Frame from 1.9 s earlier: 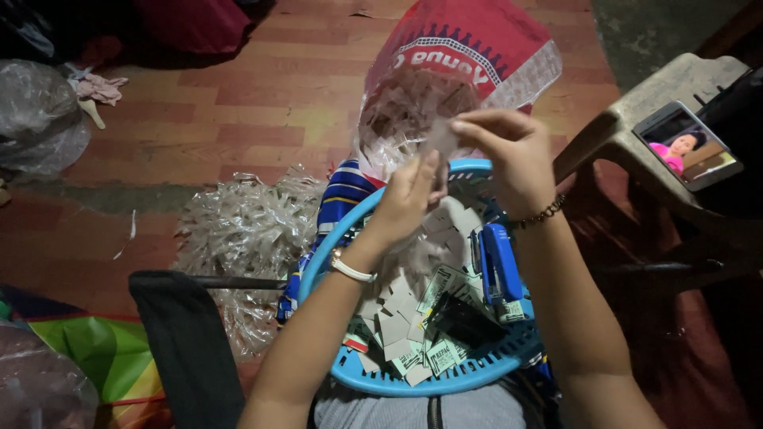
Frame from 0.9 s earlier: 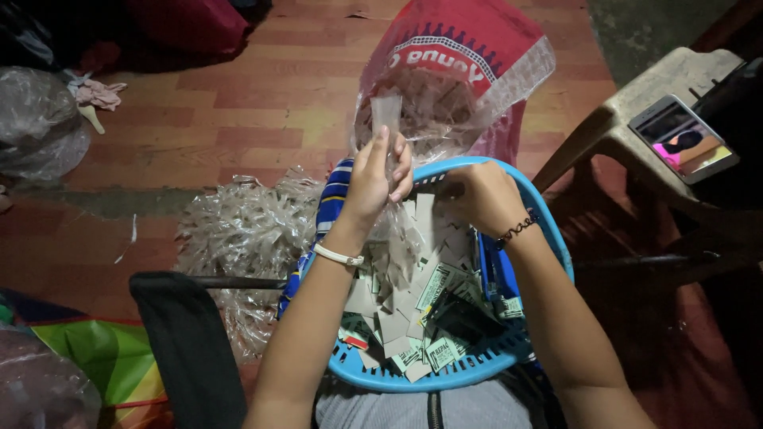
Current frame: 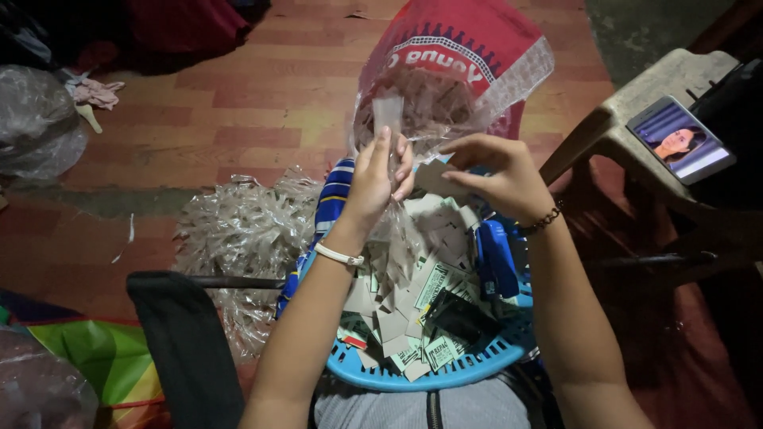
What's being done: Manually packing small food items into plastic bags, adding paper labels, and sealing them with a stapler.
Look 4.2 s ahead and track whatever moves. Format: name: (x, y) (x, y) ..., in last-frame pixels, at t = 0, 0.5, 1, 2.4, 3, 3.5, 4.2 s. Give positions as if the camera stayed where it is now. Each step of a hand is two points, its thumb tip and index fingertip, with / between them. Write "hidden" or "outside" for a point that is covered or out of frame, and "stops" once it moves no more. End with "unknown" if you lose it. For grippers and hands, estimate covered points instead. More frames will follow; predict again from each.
bunch of clear plastic food packets: (395, 212) (392, 213) (392, 214) (414, 219) (418, 235) stops
green printed paper label: (439, 179) (420, 211) (455, 187) (468, 157) (470, 159) stops
left hand: (382, 127)/(403, 150) (380, 127)/(401, 150) (380, 127)/(401, 150) (421, 148)/(437, 178) (442, 166)/(459, 187) (452, 164)/(463, 195) (451, 170)/(451, 162)
right hand: (443, 180)/(442, 157) (427, 223)/(432, 218) (440, 176)/(448, 181) (450, 159)/(466, 139) (448, 166)/(472, 162) (455, 159)/(481, 135) (454, 161)/(484, 134)

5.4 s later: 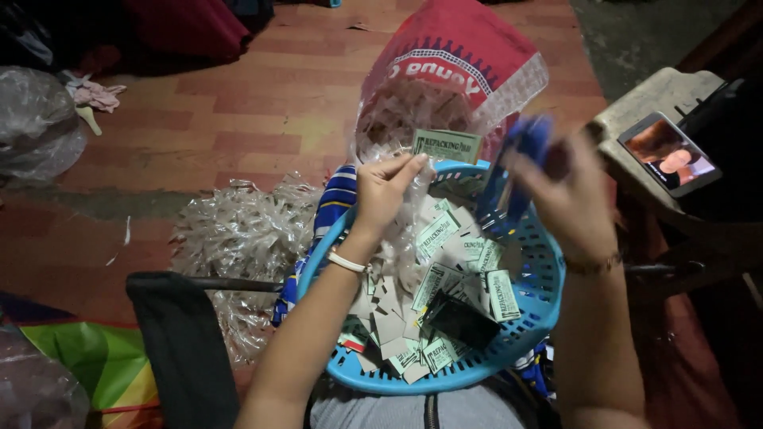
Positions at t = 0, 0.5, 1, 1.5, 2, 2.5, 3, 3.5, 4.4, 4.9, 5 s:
bunch of clear plastic food packets: (407, 226) (420, 239) (427, 252) (424, 250) (424, 253) (427, 260) (427, 257) (431, 259) (432, 251) (415, 238) (414, 243)
green printed paper label: (446, 147) (458, 159) (466, 173) (467, 171) (467, 173) (475, 181) (469, 181) (463, 182) (469, 175) (441, 159) (443, 164)
blue stapler: (514, 173) (501, 142) (498, 156) (522, 147) (515, 150) (504, 153) (503, 155) (498, 163) (519, 151) (475, 231) (473, 237)
left hand: (426, 157)/(428, 155) (435, 176)/(440, 165) (444, 185)/(452, 176) (442, 184)/(450, 174) (442, 184)/(449, 178) (456, 193)/(465, 188) (447, 189)/(453, 186) (450, 190)/(451, 179) (457, 199)/(459, 202) (431, 163)/(437, 152) (434, 164)/(440, 160)
right hand: (505, 165)/(532, 146) (505, 106)/(507, 122) (538, 119)/(488, 140) (569, 112)/(529, 134) (541, 110)/(517, 143) (536, 106)/(501, 134) (547, 115)/(488, 134) (543, 126)/(505, 146) (561, 102)/(514, 132) (452, 242)/(469, 249) (451, 244)/(470, 241)

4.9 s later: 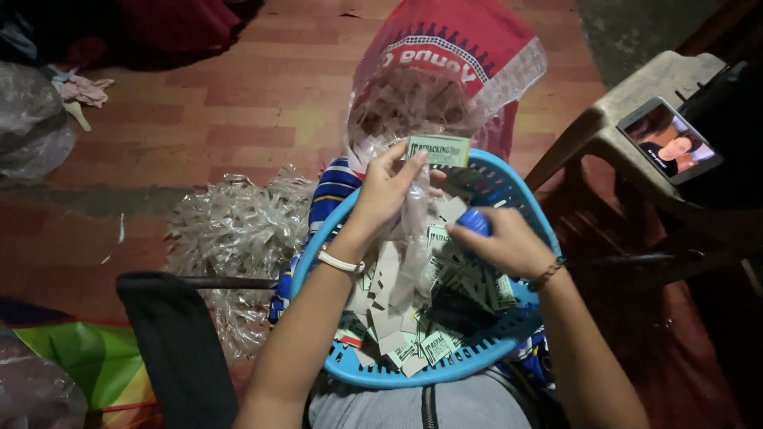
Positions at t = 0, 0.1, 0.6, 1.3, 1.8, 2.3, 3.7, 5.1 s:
bunch of clear plastic food packets: (412, 232) (411, 237) (414, 237) (423, 262) (416, 264) (424, 262) (398, 265) (398, 265)
green printed paper label: (438, 151) (440, 156) (456, 166) (482, 205) (475, 202) (478, 205) (412, 178) (412, 178)
blue stapler: (473, 224) (471, 230) (483, 252) stops
black hole punch: (461, 309) (461, 309) (461, 312) (537, 216) (507, 223) (499, 226) (461, 297) (461, 297)
left hand: (428, 155)/(433, 143) (431, 157)/(437, 152) (437, 162)/(444, 154) (456, 199)/(466, 190) (463, 206)/(473, 197) (469, 210)/(476, 199) (354, 140)/(356, 128) (350, 134)/(360, 135)
right hand: (449, 236)/(468, 243) (449, 238)/(468, 235) (463, 327)/(472, 316) (539, 246)/(562, 199) (512, 251)/(521, 200) (510, 256)/(517, 228) (431, 92)/(423, 59) unknown

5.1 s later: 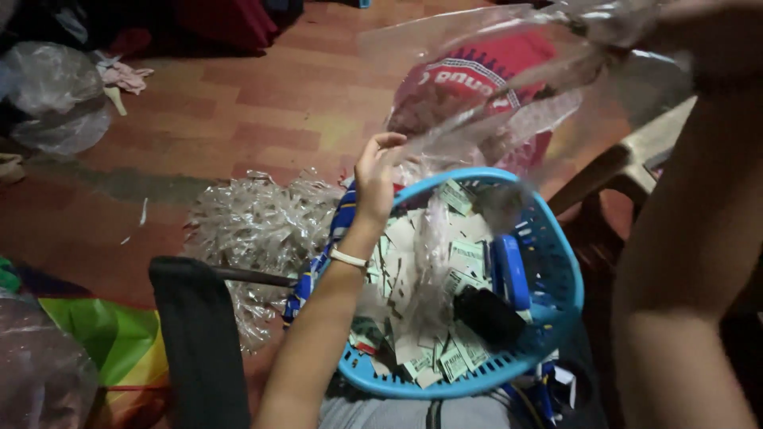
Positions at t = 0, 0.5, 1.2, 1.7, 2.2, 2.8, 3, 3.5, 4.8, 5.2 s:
bunch of clear plastic food packets: hidden (486, 168) (430, 190) (463, 164) (472, 188) (448, 193) (444, 187) (445, 192) (450, 201) (451, 208)
left hand: (401, 150)/(411, 153) (491, 251)/(451, 150) (379, 160)/(416, 165) (451, 168)/(477, 179) (495, 194)/(497, 228) (470, 186)/(478, 211) (460, 182)/(485, 187) (462, 187)/(481, 193) (458, 173)/(468, 190) (462, 174)/(473, 169)

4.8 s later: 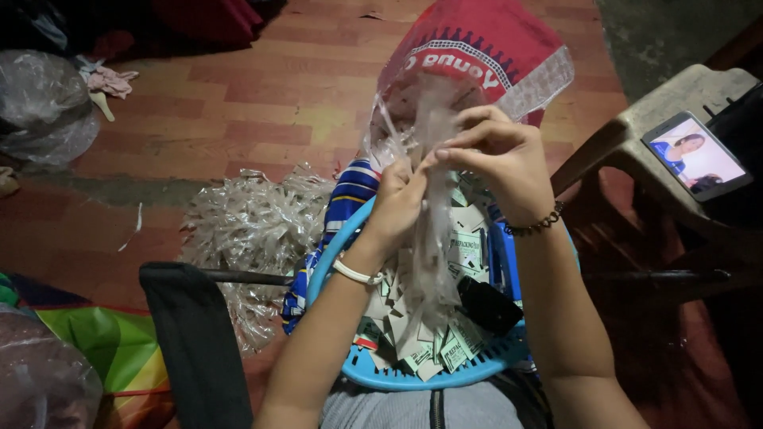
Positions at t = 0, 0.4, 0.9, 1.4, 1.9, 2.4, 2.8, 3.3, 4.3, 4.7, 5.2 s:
bunch of clear plastic food packets: (425, 274) (425, 274) (425, 274) (425, 274) (425, 274) (425, 274) (425, 274) (425, 274) (425, 274) (449, 280) (446, 261)
green printed paper label: hidden hidden hidden hidden hidden hidden hidden hidden (452, 192) (492, 224) (473, 169)
bunch of clear plastic food packets: (432, 185) (434, 192) (438, 196) (431, 193) (449, 209) (454, 216) (446, 235) (446, 223) (387, 170) (410, 182) (430, 231)
left hand: (438, 155)/(450, 171) (443, 155)/(453, 150) (444, 145)/(454, 165) (427, 141)/(447, 149) (461, 180)/(476, 196) (438, 170)/(474, 165) (459, 239)/(476, 224) (450, 195)/(464, 161) (386, 141)/(395, 140) (421, 145)/(422, 139) (444, 186)/(452, 190)
right hand: (437, 156)/(447, 138) (439, 148)/(453, 132) (444, 138)/(464, 123) (458, 135)/(480, 99) (462, 138)/(477, 123) (478, 159)/(490, 133) (451, 184)/(458, 166) (460, 154)/(469, 136) (450, 206)/(457, 185) (488, 241)/(487, 224) (469, 184)/(490, 177)

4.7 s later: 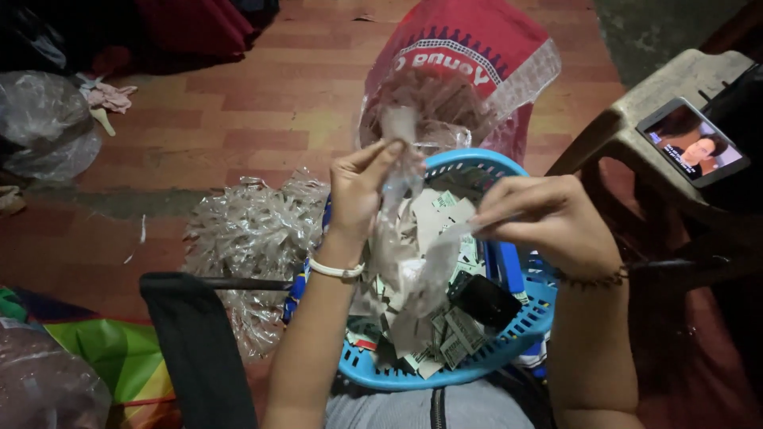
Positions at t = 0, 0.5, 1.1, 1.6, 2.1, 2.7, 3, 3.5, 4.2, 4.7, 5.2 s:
bunch of clear plastic food packets: (427, 280) (428, 262) (425, 256) (424, 248) (424, 247) (433, 273) (438, 273) (435, 272) (391, 231) (403, 250) (401, 230)
green printed paper label: (479, 223) (459, 169) (467, 156) (463, 159) (447, 154) (487, 188) (478, 183) (464, 178) (414, 129) (403, 159) (396, 149)
blue stapler: (505, 265) (505, 265) (505, 265) (505, 265) (497, 239) (554, 178) (530, 166) (518, 159) (469, 223) (500, 244) (500, 244)
bunch of clear plastic food packets: (398, 185) (421, 232) (422, 238) (420, 240) (420, 239) (427, 268) (433, 270) (430, 271) (384, 231) (396, 245) (394, 222)
left hand: (406, 147)/(408, 141) (433, 186)/(441, 190) (444, 197)/(436, 203) (462, 179)/(459, 182) (453, 166)/(454, 174) (481, 196)/(488, 193) (474, 193)/(483, 190) (462, 189)/(466, 202) (403, 143)/(413, 154) (402, 157)/(398, 152) (389, 146)/(375, 129)
right hand: (476, 240)/(474, 223) (455, 184)/(475, 176) (463, 170)/(497, 130) (458, 169)/(488, 139) (478, 249)/(515, 250) (578, 136)/(565, 148) (583, 121)/(527, 141) (557, 108)/(503, 140) (451, 230)/(465, 226) (471, 94)/(470, 76) (452, 110)/(459, 96)

